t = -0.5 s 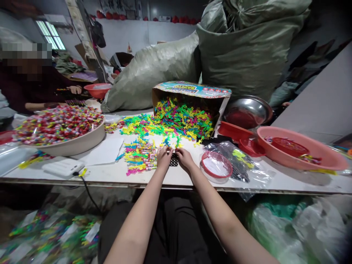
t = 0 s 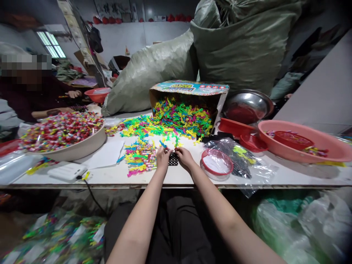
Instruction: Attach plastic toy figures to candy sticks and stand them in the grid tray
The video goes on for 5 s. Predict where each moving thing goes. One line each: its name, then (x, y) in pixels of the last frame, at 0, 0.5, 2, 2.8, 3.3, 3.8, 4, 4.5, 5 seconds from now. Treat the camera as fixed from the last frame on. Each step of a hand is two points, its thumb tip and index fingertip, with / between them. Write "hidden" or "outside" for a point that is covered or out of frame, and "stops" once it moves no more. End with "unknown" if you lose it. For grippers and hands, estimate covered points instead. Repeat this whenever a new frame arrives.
candy stick with blue toy figure: (164, 147) (162, 147) (173, 145) stops

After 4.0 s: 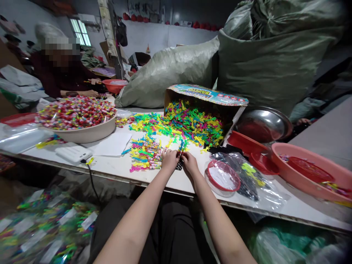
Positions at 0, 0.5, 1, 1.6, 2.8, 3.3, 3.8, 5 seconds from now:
candy stick with magenta toy figure: hidden hidden hidden hidden (162, 137) (169, 144) hidden (175, 147)
left hand: (179, 156)/(179, 155) (178, 156)/(179, 154) (170, 154)/(172, 151) (164, 142)/(167, 138) (153, 143)/(157, 143) (169, 156)/(172, 153) unknown

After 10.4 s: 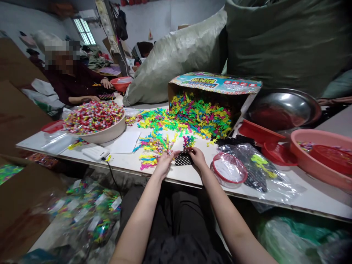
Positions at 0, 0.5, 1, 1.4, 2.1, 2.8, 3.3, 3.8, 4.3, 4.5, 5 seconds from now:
candy stick with green toy figure: (168, 148) (173, 146) (180, 143) (182, 143) (181, 144) (182, 143) (183, 143) (185, 144) (186, 144) (186, 144) (185, 148)
left hand: (176, 153)/(174, 152) (180, 150)/(180, 148) (181, 151)/(182, 150) (181, 152)/(184, 151) (181, 152)/(182, 151) (180, 152)/(182, 151) (182, 153)/(182, 151) (181, 153)/(181, 151) (184, 154)/(183, 150) (186, 154)/(183, 146) (186, 154)/(184, 153)

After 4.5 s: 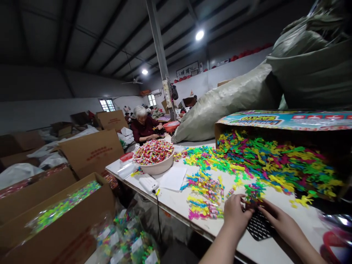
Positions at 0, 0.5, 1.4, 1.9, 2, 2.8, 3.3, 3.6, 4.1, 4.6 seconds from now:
black perforated grid tray: (259, 226) (259, 232) (256, 233) (255, 232) (255, 233) (255, 232) (257, 232) (249, 230) (250, 230) (263, 230)
candy stick with green toy figure: (249, 194) (249, 200) (248, 202) (248, 200) (248, 201) (247, 200) hidden hidden hidden hidden
candy stick with pink toy figure: hidden hidden (198, 217) (198, 217) (198, 217) (198, 217) (198, 217) (198, 217) (199, 218) (234, 213)
left hand: (253, 212)/(246, 198) (253, 212)/(248, 210) (252, 215)/(250, 212) (251, 215)/(248, 213) (250, 214)/(248, 213) (250, 214)/(249, 213) (251, 216)/(242, 196) outside outside outside/(255, 245)
right hand: (259, 208)/(257, 200) (257, 216)/(253, 211) (256, 216)/(252, 212) (256, 217)/(253, 214) (256, 217)/(253, 214) (256, 218)/(254, 216) (258, 217)/(256, 210) (263, 242)/(254, 234) (211, 220)/(207, 218) (231, 224)/(232, 219)

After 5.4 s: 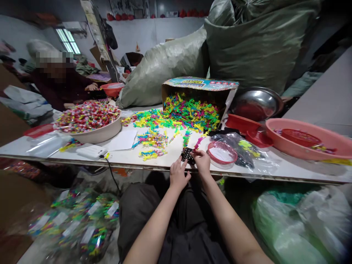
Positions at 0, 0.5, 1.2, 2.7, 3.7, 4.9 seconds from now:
black perforated grid tray: (188, 156) (185, 160) (186, 155) (182, 163) (180, 155) (176, 155)
candy stick with pink toy figure: (197, 146) (194, 149) (189, 151) (176, 146) (176, 141) (176, 140)
left hand: (187, 172)/(186, 159) (184, 173)/(186, 162) (184, 172)/(187, 165) (174, 157)/(176, 155) (175, 149)/(175, 147) (174, 149)/(175, 149)
right hand: (191, 151)/(193, 152) (186, 153)/(189, 154) (184, 156)/(187, 157) (188, 158)/(190, 152) (187, 153)/(188, 150) (179, 149)/(178, 150)

